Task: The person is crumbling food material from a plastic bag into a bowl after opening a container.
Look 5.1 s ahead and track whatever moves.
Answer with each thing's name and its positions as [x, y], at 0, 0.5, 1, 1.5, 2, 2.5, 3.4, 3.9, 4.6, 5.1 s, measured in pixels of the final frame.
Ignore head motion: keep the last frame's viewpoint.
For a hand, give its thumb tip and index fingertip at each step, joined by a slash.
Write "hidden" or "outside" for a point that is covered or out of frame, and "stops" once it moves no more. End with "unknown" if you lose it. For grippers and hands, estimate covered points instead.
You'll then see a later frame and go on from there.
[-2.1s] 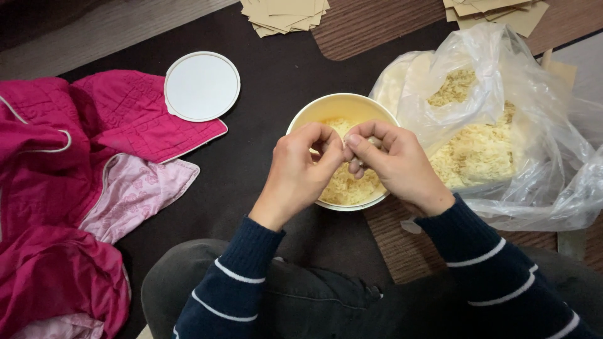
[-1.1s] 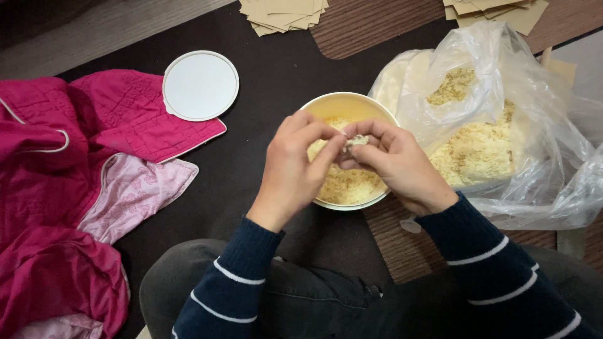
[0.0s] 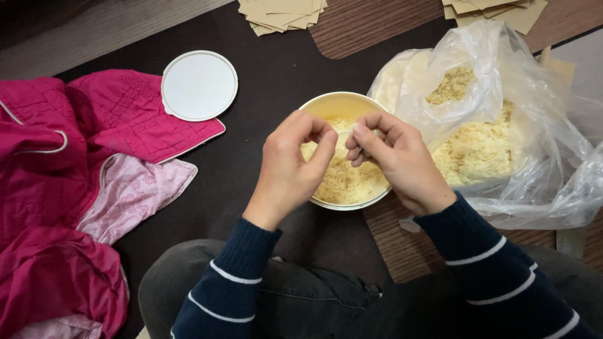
pale yellow clump of food: [359, 129] [365, 125] [352, 136] [349, 137] [361, 148] [352, 153] [347, 140] [354, 136] [370, 155] [402, 132]
left hand: [332, 135]/[329, 140] [314, 122]/[314, 133] [329, 134]/[327, 136] [333, 136]/[331, 139] [325, 133]/[328, 128] [341, 146]/[340, 146] [328, 124]/[323, 134] [337, 136]/[331, 123] [329, 134]/[322, 129] [309, 86]/[313, 81]
right hand: [357, 125]/[353, 129] [365, 121]/[359, 129] [353, 132]/[350, 137] [351, 134]/[347, 137] [358, 132]/[348, 119] [357, 155]/[345, 123] [352, 136]/[345, 144] [356, 128]/[350, 142] [370, 116]/[349, 139] [420, 95]/[394, 114]

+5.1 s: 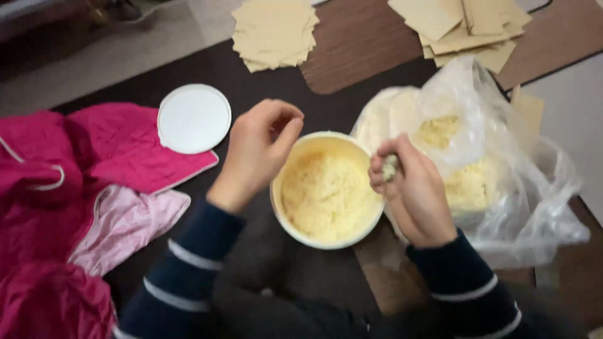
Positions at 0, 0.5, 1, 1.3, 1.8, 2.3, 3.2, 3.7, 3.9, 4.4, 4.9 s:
pale yellow clump of food: [389, 168] [435, 136] [422, 135] [391, 141] [355, 164] [349, 174] [356, 173] [356, 165] [349, 167] [348, 170] [358, 175]
left hand: [298, 124]/[301, 120] [324, 131]/[328, 122] [316, 103]/[315, 102] [289, 157]/[289, 153] [356, 193]/[351, 165] [332, 170]/[333, 171] [327, 169]/[333, 153] [321, 166]/[328, 144] [321, 166]/[328, 144] [325, 172]/[329, 147] [330, 173]/[331, 176]
right hand: [405, 133]/[381, 151] [458, 113]/[437, 121] [454, 111]/[425, 113] [409, 143]/[389, 111] [363, 181]/[345, 133] [342, 177]/[337, 158] [341, 171]/[339, 165] [355, 160]/[351, 165] [352, 159]/[344, 169] [343, 168]/[341, 173] [341, 170]/[340, 169]

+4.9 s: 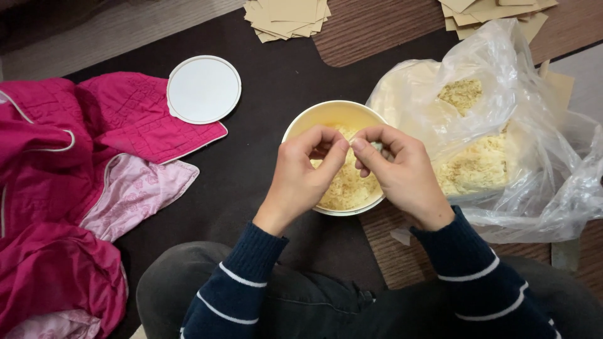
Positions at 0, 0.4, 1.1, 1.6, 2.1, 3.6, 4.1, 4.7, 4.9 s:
pale yellow clump of food: [373, 147] [373, 149] [373, 149] [373, 150] [379, 146] [359, 149] [358, 151] [354, 160] [351, 158]
left hand: [345, 144]/[345, 146] [334, 136]/[337, 139] [346, 147]/[343, 152] [346, 151]/[345, 157] [340, 144]/[340, 148] [330, 136]/[328, 131] [336, 140]/[334, 133] [351, 151]/[347, 149] [343, 145]/[340, 150]
right hand: [355, 142]/[354, 142] [351, 155]/[356, 135] [355, 146]/[353, 144] [352, 149]/[354, 151] [363, 141]/[358, 148] [364, 143]/[357, 123] [365, 144]/[357, 121] [357, 153]/[348, 121] [357, 154]/[350, 126]

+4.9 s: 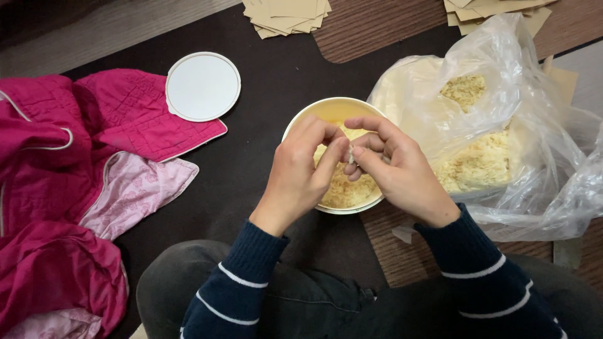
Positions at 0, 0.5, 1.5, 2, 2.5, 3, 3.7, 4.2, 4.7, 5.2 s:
pale yellow clump of food: [351, 154] [363, 146] [348, 145] [355, 138] [354, 138] [362, 135] [354, 137] [367, 133] [364, 138] [355, 145]
left hand: [344, 141]/[341, 146] [323, 122]/[323, 129] [343, 135]/[343, 137] [351, 146]/[349, 147] [346, 144]/[345, 146] [344, 142]/[341, 144] [351, 144]/[348, 146] [331, 132]/[331, 133] [338, 140]/[332, 133] [346, 146]/[344, 147]
right hand: [358, 151]/[350, 122] [370, 140]/[360, 125] [354, 144]/[348, 142] [359, 137]/[358, 136] [358, 137]/[356, 135] [366, 133]/[362, 139] [360, 137]/[358, 136] [371, 131]/[368, 135] [365, 134]/[362, 133] [357, 152]/[354, 118]

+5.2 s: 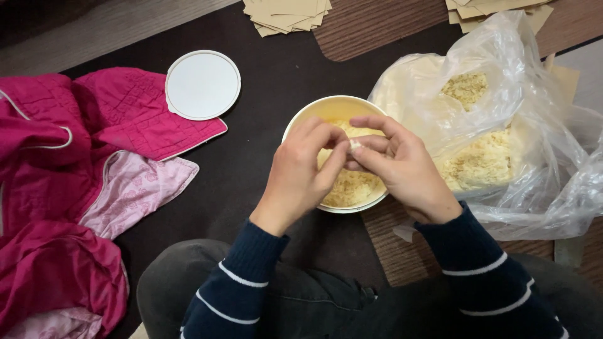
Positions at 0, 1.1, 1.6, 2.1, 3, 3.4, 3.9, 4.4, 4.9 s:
pale yellow clump of food: [354, 145] [353, 148] [362, 141] [353, 141] [349, 139] [360, 135] [350, 142] [350, 140] [363, 131]
left hand: [345, 146]/[343, 147] [344, 143]/[342, 142] [323, 127]/[323, 132] [347, 146]/[344, 139] [342, 138]/[342, 146] [332, 131]/[332, 140] [339, 134]/[340, 143] [346, 143]/[345, 144] [332, 136]/[333, 140]
right hand: [356, 152]/[354, 117] [360, 146]/[354, 117] [369, 137]/[360, 124] [357, 149]/[352, 123] [354, 142]/[350, 135] [365, 134]/[361, 134] [353, 141]/[350, 141] [354, 137]/[351, 140] [369, 127]/[362, 131]

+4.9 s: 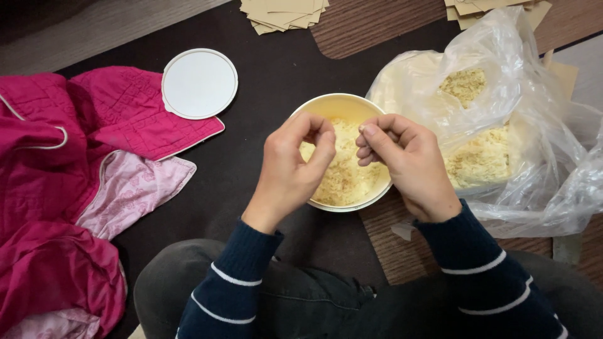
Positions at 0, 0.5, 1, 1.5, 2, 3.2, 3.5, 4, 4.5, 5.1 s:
pale yellow clump of food: [362, 129] [347, 141] [348, 140] [363, 131] [354, 147] [365, 156] [359, 150] [347, 139] [358, 136] hidden
left hand: [330, 135]/[332, 138] [340, 140]/[341, 142] [337, 140]/[338, 143] [325, 132]/[326, 137] [346, 151]/[344, 142] [356, 153]/[352, 141] [351, 157]/[352, 151] [341, 135]/[339, 140] [325, 125]/[324, 132] [336, 136]/[335, 137]
right hand: [368, 125]/[361, 130] [351, 136]/[347, 142] [354, 134]/[348, 143] [366, 127]/[358, 141] [394, 105]/[354, 113] [395, 106]/[356, 105] [385, 116]/[354, 103] [352, 139]/[349, 138] [366, 129]/[360, 134] [353, 138]/[354, 138]

